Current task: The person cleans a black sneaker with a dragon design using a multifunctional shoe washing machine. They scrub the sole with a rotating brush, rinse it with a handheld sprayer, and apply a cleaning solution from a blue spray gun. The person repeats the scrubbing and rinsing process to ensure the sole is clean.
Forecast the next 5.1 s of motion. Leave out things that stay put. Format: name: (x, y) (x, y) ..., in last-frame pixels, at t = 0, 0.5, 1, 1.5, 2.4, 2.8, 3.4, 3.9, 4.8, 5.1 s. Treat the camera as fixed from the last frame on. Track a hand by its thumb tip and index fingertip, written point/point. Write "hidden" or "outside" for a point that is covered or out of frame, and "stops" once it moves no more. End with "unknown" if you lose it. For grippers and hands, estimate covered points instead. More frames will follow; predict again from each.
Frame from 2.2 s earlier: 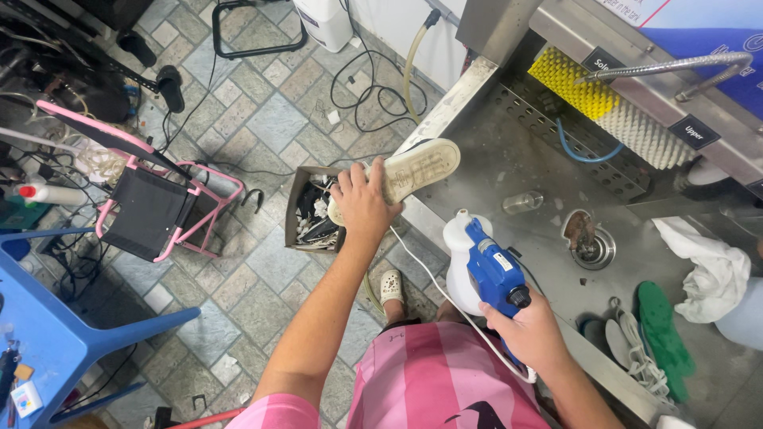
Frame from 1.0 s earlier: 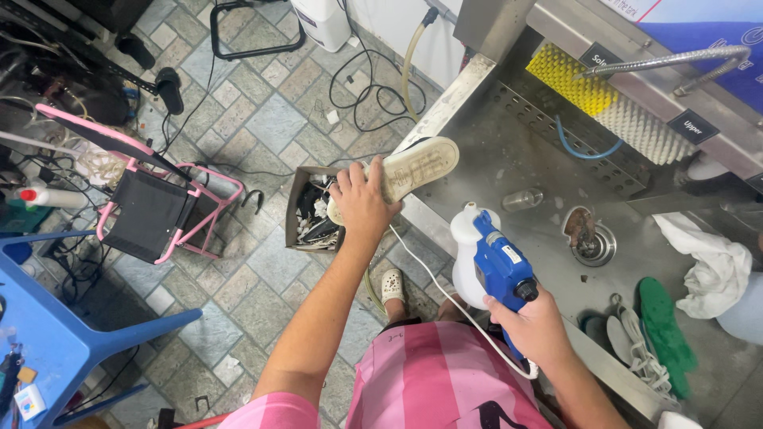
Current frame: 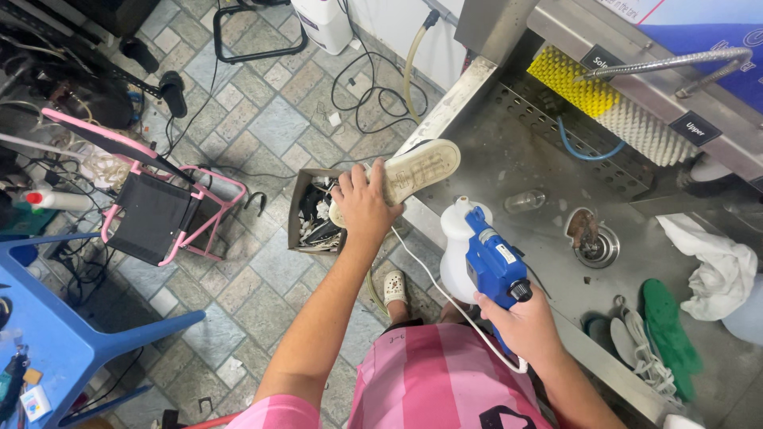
blue spray gun with white bottle: (489, 261) (493, 257) (495, 258) (498, 256) (496, 262) (497, 265) (493, 265) (500, 260) (526, 273) (508, 280)
left hand: (400, 206)/(380, 159) (400, 207)/(379, 160) (399, 207)/(380, 160) (400, 207)/(380, 160) (408, 210)/(381, 163) (410, 212)/(380, 163) (413, 212)/(383, 164) (411, 214)/(381, 166) (393, 221)/(372, 176) (382, 205)/(367, 185)
right hand: (480, 297)/(486, 291) (482, 293)/(487, 285) (485, 295)/(489, 292) (486, 293)/(490, 291) (486, 292)/(495, 268) (487, 296)/(499, 274) (491, 298)/(498, 276) (494, 297)/(502, 274) (524, 312)/(524, 296) (514, 317)/(516, 288)

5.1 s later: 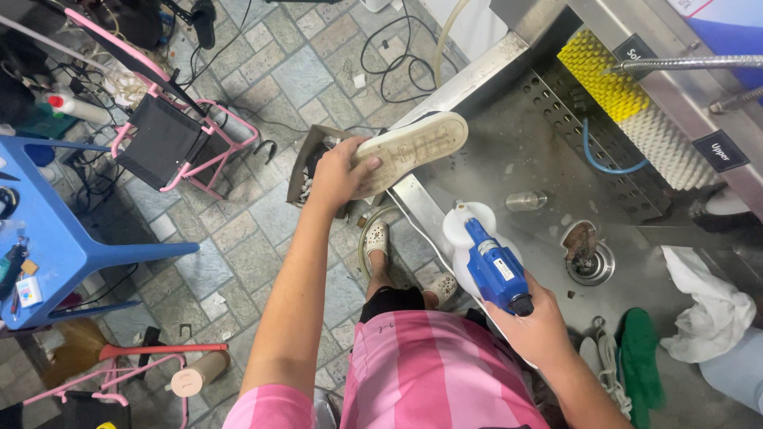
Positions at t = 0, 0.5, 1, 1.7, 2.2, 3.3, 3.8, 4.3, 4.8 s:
black sneaker with cream sole: (403, 151) (408, 152) (408, 153) (409, 153) (409, 153) (411, 155) (388, 156) (320, 103) (417, 103)
blue spray gun with white bottle: (490, 263) (481, 260) (478, 254) (471, 257) (477, 258) (487, 256) (522, 198) outside outside
left hand: (379, 164)/(368, 140) (383, 161)/(375, 138) (384, 162)/(377, 138) (385, 163)/(378, 136) (386, 162)/(378, 137) (388, 170)/(376, 143) (354, 169)/(351, 163) (315, 145)/(322, 134) (375, 111)/(388, 103)
right hand: (488, 301)/(497, 273) (478, 299)/(488, 268) (475, 293)/(484, 263) (468, 297)/(477, 266) (475, 298)/(484, 267) (484, 298)/(489, 281) (494, 243)/(494, 222) outside unknown

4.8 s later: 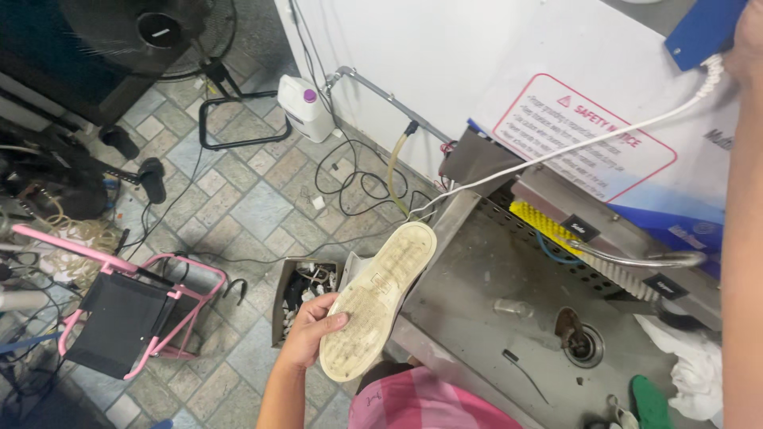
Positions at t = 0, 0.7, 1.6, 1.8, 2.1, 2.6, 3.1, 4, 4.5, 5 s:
black sneaker with cream sole: (379, 299) (437, 293) (470, 300) (481, 311) (504, 310) (497, 291) (489, 295) (496, 299) (499, 287) (504, 285)
blue spray gun with white bottle: (588, 70) (709, 24) hidden hidden hidden hidden hidden hidden hidden hidden
small clear jar: (514, 307) (514, 307) (514, 307) (514, 307) (514, 307) (514, 307) (508, 319) (511, 331) (520, 351) (559, 362)
left hand: (345, 318)/(353, 301) (407, 283)/(418, 278) (449, 274)/(458, 276) (467, 280)/(472, 285) (492, 241)/(501, 264) (473, 225)/(506, 242) (469, 223)/(507, 251) (500, 235)/(532, 264) (503, 217)/(533, 243) (488, 212)/(516, 223)

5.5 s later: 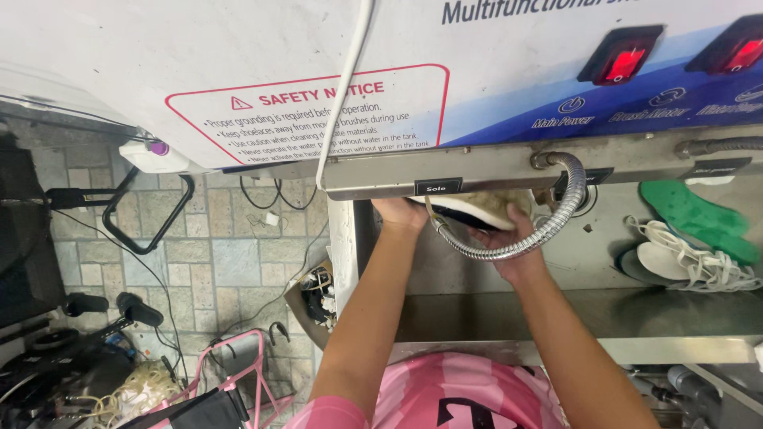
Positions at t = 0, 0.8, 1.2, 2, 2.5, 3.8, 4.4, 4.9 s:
black sneaker with cream sole: (471, 209) (464, 215) (476, 205) hidden hidden (423, 269) (413, 235) (386, 195)
left hand: (368, 167)/(400, 143) (364, 181)/(406, 156) (376, 149)/(406, 132) (369, 150)/(404, 127) (377, 143)/(406, 125) (381, 210)/(389, 215) (393, 296)/(372, 246) (357, 228)/(322, 181)
right hand: (512, 205)/(494, 199) (517, 224)/(504, 204) (516, 199)/(501, 187) (537, 157)/(518, 158) (540, 151)/(517, 153) (449, 312)/(447, 245) (458, 221)/(417, 227) (456, 143)/(432, 134)

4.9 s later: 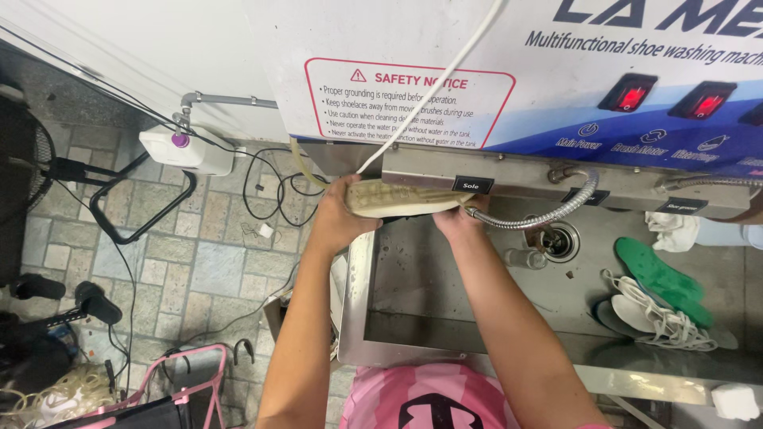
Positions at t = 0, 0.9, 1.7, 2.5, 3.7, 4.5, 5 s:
black sneaker with cream sole: (410, 199) (408, 200) (415, 203) (402, 249) (464, 288) (448, 209) (449, 198)
left hand: (381, 222)/(358, 175) (387, 223)/(357, 184) (390, 229)/(362, 192) (369, 287)/(332, 231) (500, 362)/(456, 336) (378, 198)/(399, 175) (375, 180)/(394, 152)
right hand: (479, 167)/(459, 156) (480, 156)/(460, 146) (496, 163)/(469, 153) (487, 224)/(451, 216) (470, 287)/(451, 284) (511, 206)/(489, 202) (513, 181)/(492, 177)

